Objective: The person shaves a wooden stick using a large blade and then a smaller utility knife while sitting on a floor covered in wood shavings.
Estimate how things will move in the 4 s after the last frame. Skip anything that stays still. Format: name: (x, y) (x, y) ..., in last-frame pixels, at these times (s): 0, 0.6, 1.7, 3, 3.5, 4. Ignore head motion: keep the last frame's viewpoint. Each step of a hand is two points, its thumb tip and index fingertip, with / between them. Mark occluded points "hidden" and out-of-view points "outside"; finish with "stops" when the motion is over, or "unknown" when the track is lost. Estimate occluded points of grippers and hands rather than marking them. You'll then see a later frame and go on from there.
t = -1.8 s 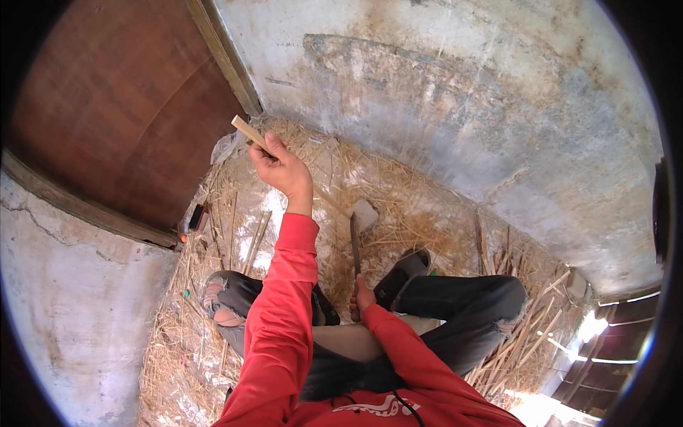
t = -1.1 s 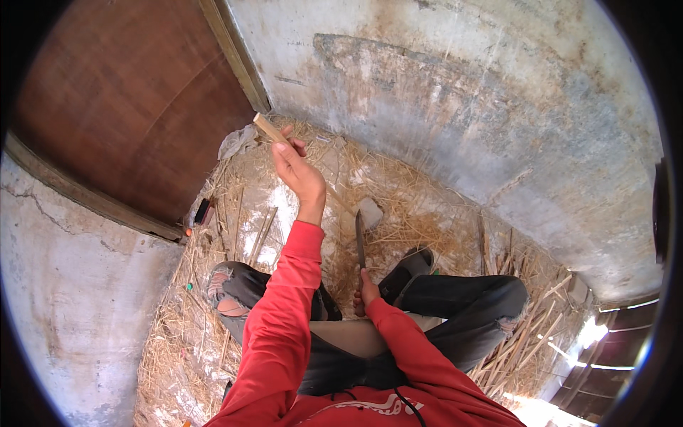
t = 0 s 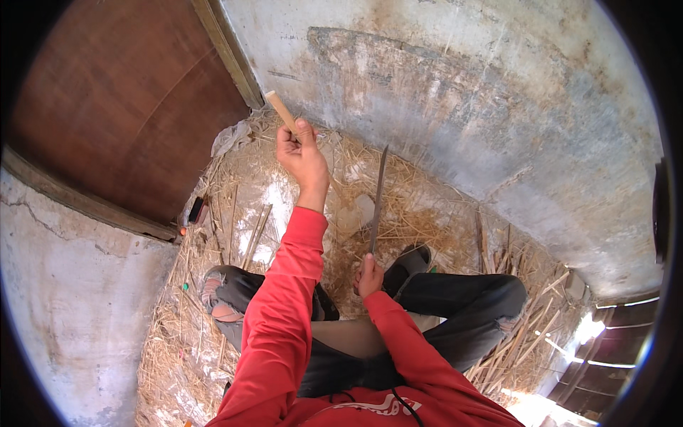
long thin wooden stick: (315, 158) (321, 171) (305, 174) (295, 173) (299, 175) (305, 174)
large dark machete: (378, 211) (361, 236) (368, 221) (376, 225) (379, 200) (390, 205)
left hand: (301, 120)/(305, 127) (290, 122)/(294, 127) (268, 129)/(272, 134) (255, 138)/(261, 143) stops

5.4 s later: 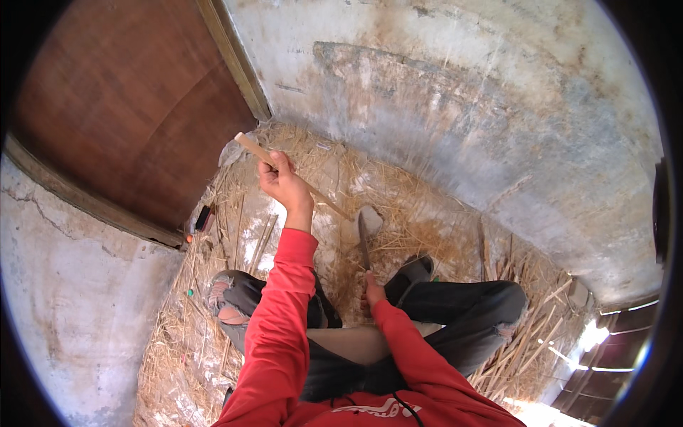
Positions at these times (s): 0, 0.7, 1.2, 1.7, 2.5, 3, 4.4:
long thin wooden stick: (308, 186) (287, 199) (262, 257) (295, 272) (366, 284) (370, 287) (309, 195)
large dark machete: (364, 248) (384, 234) (566, 225) (471, 314) (468, 310) (468, 310) hidden
green utility knife: hidden hidden hidden (431, 290) (431, 288) (440, 286) (331, 177)
left hand: (280, 146)/(288, 156) (239, 183)/(252, 191) (134, 315)/(153, 321) (161, 336)/(179, 342) (282, 390)/(287, 391) (349, 314)/(343, 290) (300, 202)/(307, 185)
right hand: (374, 265)/(372, 282) (384, 262)/(375, 281) (531, 289)/(514, 302) (464, 338)/(475, 339) (417, 304)/(423, 291) (439, 296)/(443, 290) (323, 189)/(347, 188)

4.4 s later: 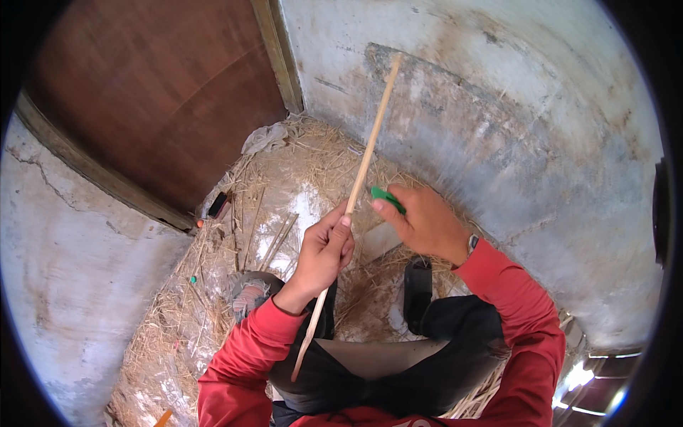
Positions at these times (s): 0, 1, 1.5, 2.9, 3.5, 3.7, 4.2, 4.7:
long thin wooden stick: (350, 208) (383, 242) (360, 234) (396, 260) (366, 243) (364, 256) (397, 268) (363, 245)
green utility knife: (388, 200) (390, 221) (390, 232) (486, 181) (392, 248) (426, 188) (489, 158) (407, 228)
left hand: (348, 219)/(354, 200) (353, 284)/(368, 260) (348, 260)/(360, 234) (386, 292)/(396, 260) (362, 263)/(370, 235) (362, 272)/(369, 244) (370, 296)/(384, 266) (367, 261)/(370, 232)
right hand: (377, 210)/(396, 210) (504, 138)/(503, 148) (384, 237)/(402, 240) (464, 172)/(458, 183) (402, 256)/(410, 254) (428, 210)/(432, 210) (479, 170)/(488, 177) (402, 234)/(412, 234)

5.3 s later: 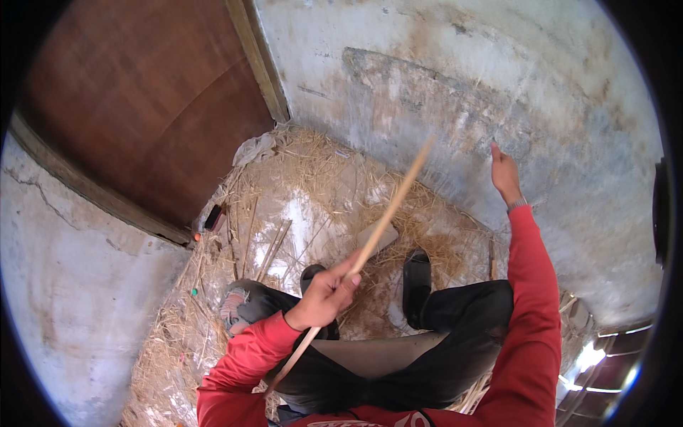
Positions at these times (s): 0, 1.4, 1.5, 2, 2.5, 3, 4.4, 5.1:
long thin wooden stick: (361, 260) (352, 250) (352, 249) (354, 256) (352, 252) (363, 260) (357, 264) (352, 250)
green utility knife: (494, 146) (406, 181) (407, 180) (481, 149) (393, 202) (458, 151) (422, 176) (413, 183)
left hand: (359, 278)/(364, 248) (352, 253)/(364, 237) (351, 253)/(363, 237) (346, 267)/(364, 254) (347, 253)/(365, 243) (349, 272)/(371, 264) (355, 269)/(367, 252) (355, 260)/(356, 235)
right hand: (490, 144)/(491, 165) (396, 189)/(408, 204) (394, 193)/(407, 206) (478, 150)/(479, 163) (383, 213)/(400, 223) (460, 151)/(461, 169) (427, 193)/(436, 197) (416, 191)/(425, 197)

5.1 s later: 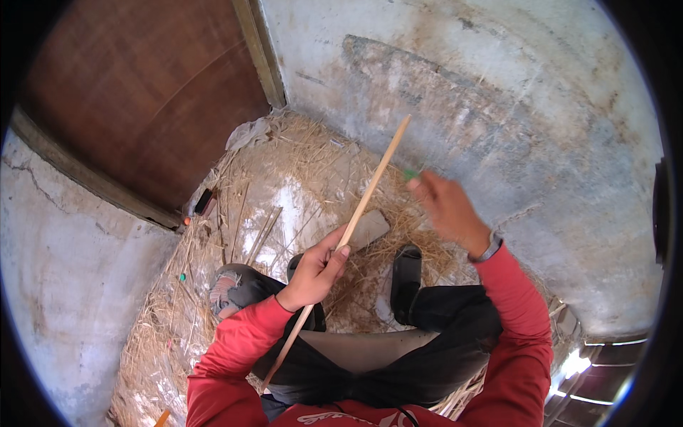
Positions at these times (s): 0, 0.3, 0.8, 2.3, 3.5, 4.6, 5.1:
long thin wooden stick: (344, 241) (336, 245) (330, 242) (342, 250) (330, 248) (339, 248) (330, 248)
green utility knife: (412, 176) (364, 223) (360, 219) (421, 151) (369, 223) (440, 147) (396, 178)
left hand: (347, 252)/(349, 226) (343, 253)/(345, 228) (334, 251)/(339, 228) (345, 259)/(347, 234) (334, 258)/(334, 231) (331, 263)/(348, 247) (325, 257)/(345, 243)
right hand: (415, 185)/(423, 192) (369, 221)/(385, 224) (362, 222)/(378, 221) (413, 160)/(429, 173) (366, 227)/(384, 229) (418, 144)/(413, 157) (381, 193)/(393, 194)

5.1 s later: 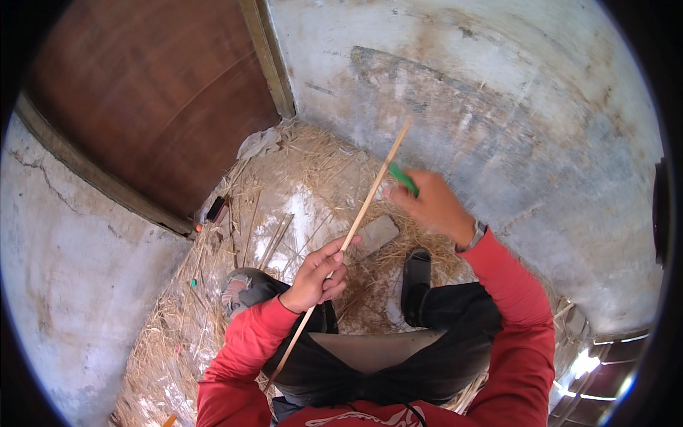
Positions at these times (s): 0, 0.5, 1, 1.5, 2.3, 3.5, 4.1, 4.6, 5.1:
long thin wooden stick: (345, 246) (353, 258) (148, 130) (375, 210) (340, 183) (320, 212) (325, 216) (360, 241) (330, 202)
green utility knife: (404, 179) (430, 156) (412, 168) (404, 184) (355, 236) (396, 171) (340, 240) (450, 138) (349, 238)
left hand: (340, 253)/(358, 241) (347, 270)/(364, 258) (171, 117)/(183, 108) (347, 274)/(340, 231) (322, 260)/(330, 237) (312, 290)/(317, 265) (323, 283)/(325, 258) (333, 340)/(338, 314) (325, 280)/(325, 251)
right hand: (390, 193)/(402, 194) (435, 164)/(442, 170) (396, 190)/(401, 206) (390, 162)/(370, 174) (362, 243)/(375, 242) (397, 190)/(407, 187) (356, 238)/(362, 237) (452, 150)/(459, 152) (357, 245)/(369, 239)

